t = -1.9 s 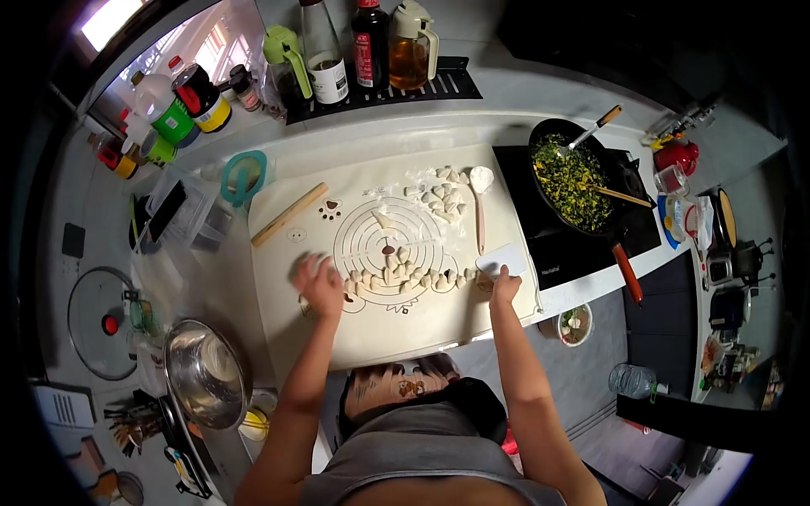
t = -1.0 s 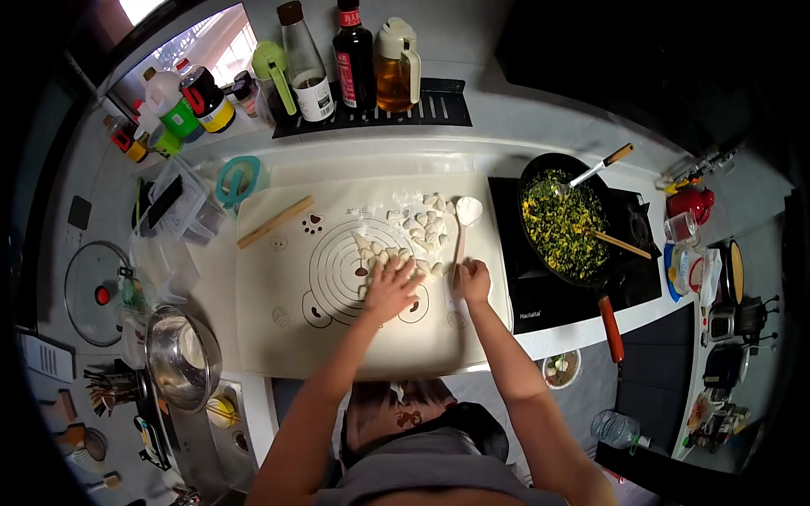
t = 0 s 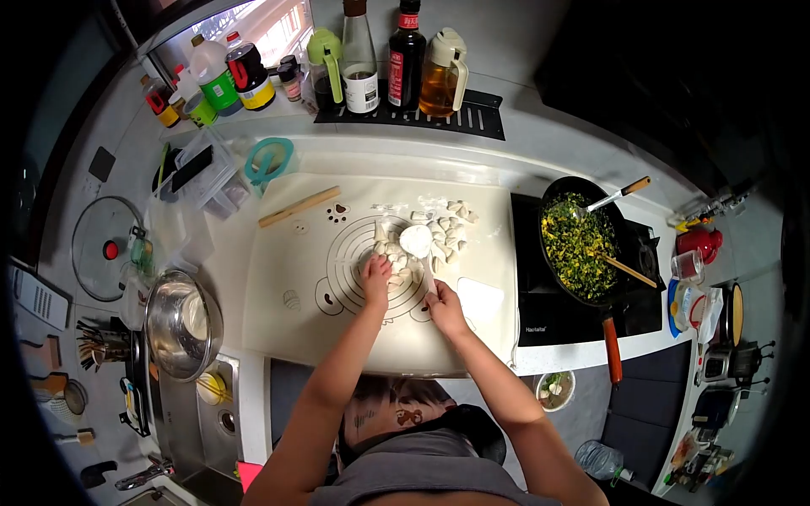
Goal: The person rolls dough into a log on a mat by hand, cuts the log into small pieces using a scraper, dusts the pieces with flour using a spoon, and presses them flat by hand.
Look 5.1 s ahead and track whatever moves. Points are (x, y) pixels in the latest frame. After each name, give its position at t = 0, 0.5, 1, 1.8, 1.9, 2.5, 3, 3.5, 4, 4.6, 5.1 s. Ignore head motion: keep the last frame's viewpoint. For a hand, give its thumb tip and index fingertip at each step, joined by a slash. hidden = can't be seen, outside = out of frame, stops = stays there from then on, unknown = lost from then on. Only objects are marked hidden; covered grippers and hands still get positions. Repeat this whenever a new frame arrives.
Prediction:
pink flour spoon: (424, 261) (446, 278) (473, 271) (458, 279) (447, 274) (461, 261) (489, 255) (497, 241) (487, 234) (486, 235) (486, 241)
pile of small dough pieces: (402, 250) (408, 250) (421, 244) (416, 239) (414, 237) (422, 236) (437, 233) (441, 228) (418, 225) (423, 234) (426, 231)
left hand: (373, 259)/(377, 252) (405, 287)/(397, 264) (436, 305)/(440, 282) (395, 279)/(387, 253) (395, 264)/(379, 238) (410, 229)/(391, 215) (425, 261)/(415, 230) (437, 276)/(440, 251) (393, 248)/(386, 224) (452, 242)/(448, 217) (423, 270)/(433, 251)
right hand: (428, 293)/(424, 284) (448, 310)/(444, 303) (470, 304)/(467, 298) (460, 312)/(455, 307) (449, 307)/(443, 303) (461, 294)/(456, 288) (485, 274)/(485, 274) (493, 262)/(504, 253) (439, 213)/(450, 198) (476, 250)/(489, 243) (481, 251)/(477, 254)

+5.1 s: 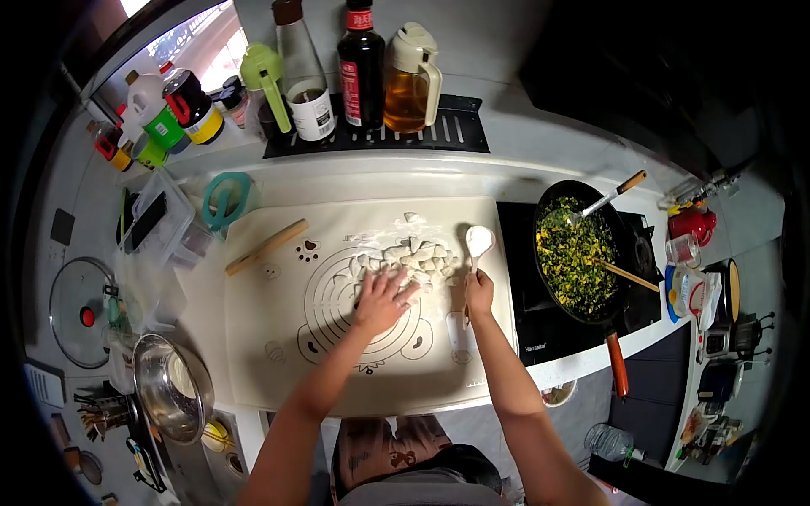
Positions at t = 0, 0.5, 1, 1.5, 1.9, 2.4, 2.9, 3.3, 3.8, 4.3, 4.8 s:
pink flour spoon: (475, 259) (343, 250) (320, 238) (312, 240) stops
pile of small dough pieces: (408, 263) (402, 268) (395, 267) (387, 257) (404, 268) (399, 262) (393, 264) (386, 269) stops
left hand: (409, 305)/(418, 282) (313, 284)/(323, 283) (284, 261)/(284, 254) (388, 304)/(382, 271) (434, 242)/(431, 224) (408, 276)/(397, 246) (376, 304)/(381, 281) (347, 315)/(337, 297) (349, 314)/(342, 301) stops
right hand: (470, 274)/(466, 277) (333, 258)/(333, 257) (387, 265)/(391, 252) (402, 277)/(415, 258) (446, 302)/(453, 280) (456, 295)/(465, 274) (454, 288)/(457, 277) (455, 314)/(461, 302) (426, 338)/(427, 323) (395, 331)/(415, 297) (421, 340)/(422, 322)

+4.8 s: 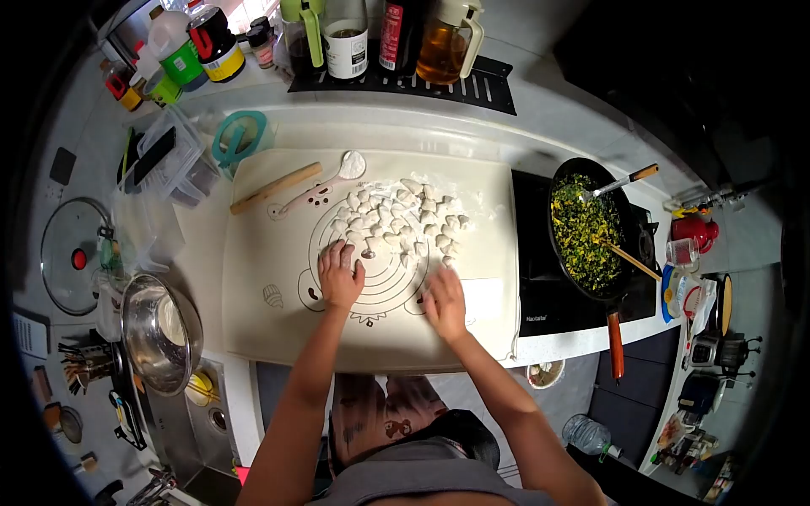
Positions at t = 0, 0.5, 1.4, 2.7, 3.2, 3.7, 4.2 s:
white dough scraper: (482, 296) (482, 296) (482, 296) (420, 292) (293, 249) (291, 257) (291, 257)
left hand: (358, 263)/(351, 247) (358, 262)/(351, 248) (358, 262)/(352, 248) (417, 299)/(413, 286) (296, 254)/(282, 237) (362, 269)/(366, 254) (369, 258)/(374, 244)
right hand: (427, 294)/(430, 275) (455, 264)/(464, 256) (412, 280)/(438, 256) (431, 289)/(430, 293) (398, 266)/(407, 269) (405, 275)/(433, 261) (408, 285)/(421, 266)

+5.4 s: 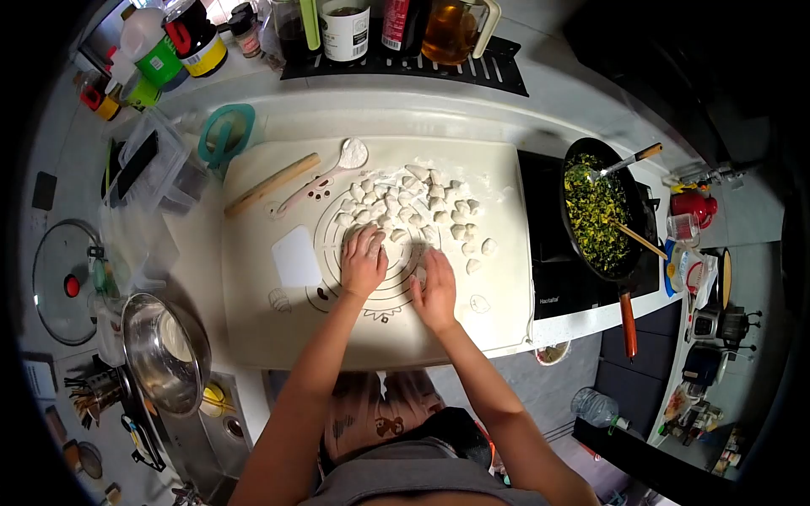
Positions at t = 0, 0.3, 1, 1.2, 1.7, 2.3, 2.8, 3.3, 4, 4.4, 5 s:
right hand: (417, 275)/(425, 254) (424, 260)/(429, 252) (424, 286)/(428, 280) (420, 282)/(423, 278) (396, 264)/(430, 239) (424, 282)/(421, 268) (426, 233)/(430, 222) (384, 268)/(413, 235) (397, 248)/(402, 227) (405, 276)/(418, 269) (402, 273)/(404, 251)

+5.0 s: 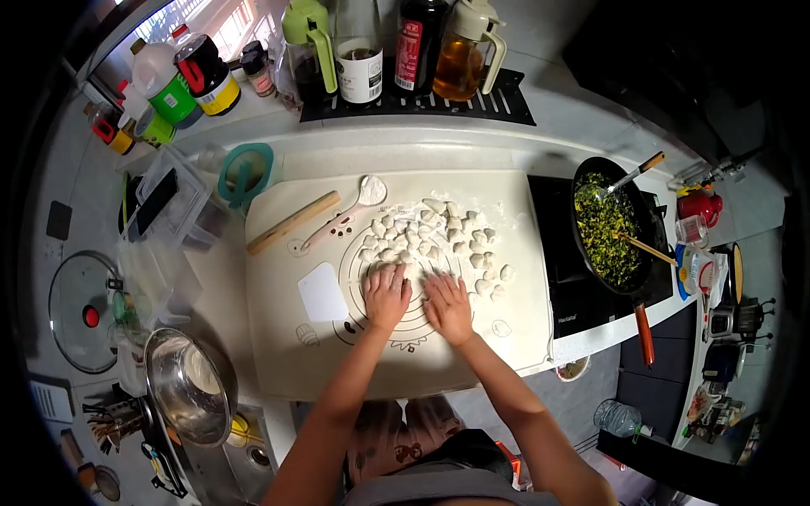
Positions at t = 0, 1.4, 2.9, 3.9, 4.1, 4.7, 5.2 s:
left hand: (406, 281)/(402, 268) (399, 300)/(397, 282) (395, 299)/(391, 284) (396, 300)/(393, 286) (394, 297)/(390, 283) (380, 295)/(376, 280) (383, 294)/(378, 281)
right hand: (426, 303)/(427, 283) (409, 291)/(436, 260) (407, 297)/(417, 269) (402, 284)/(432, 257) (399, 289)/(428, 256) (379, 273)/(397, 262) (418, 292)/(439, 272)

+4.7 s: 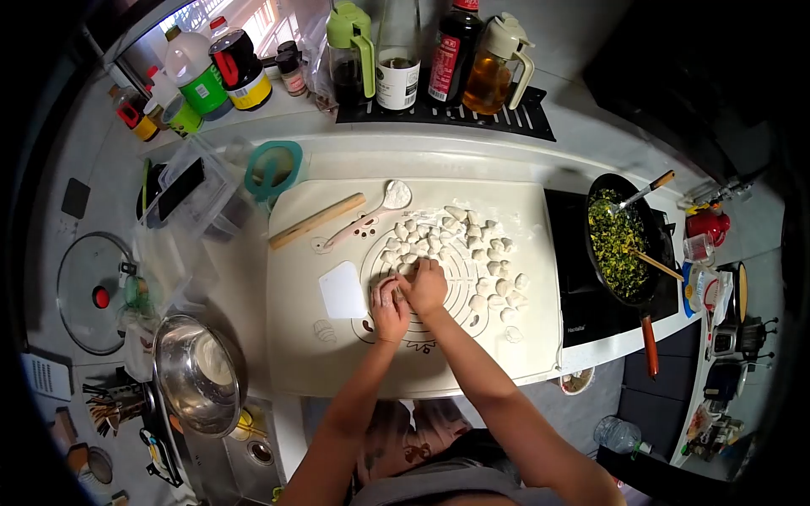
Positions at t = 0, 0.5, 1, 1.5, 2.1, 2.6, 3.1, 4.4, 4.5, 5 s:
pile of small dough pieces: (443, 243) (443, 243) (443, 243) (427, 238) (419, 239) stops
right hand: (400, 275)/(417, 265) (437, 295)/(458, 277) (448, 283)/(462, 258) (432, 265)/(440, 245) (474, 288)/(509, 267) (432, 323)/(430, 296) (442, 266)/(436, 249) (459, 284)/(458, 271) (424, 280)/(429, 273) (466, 291)/(468, 288)

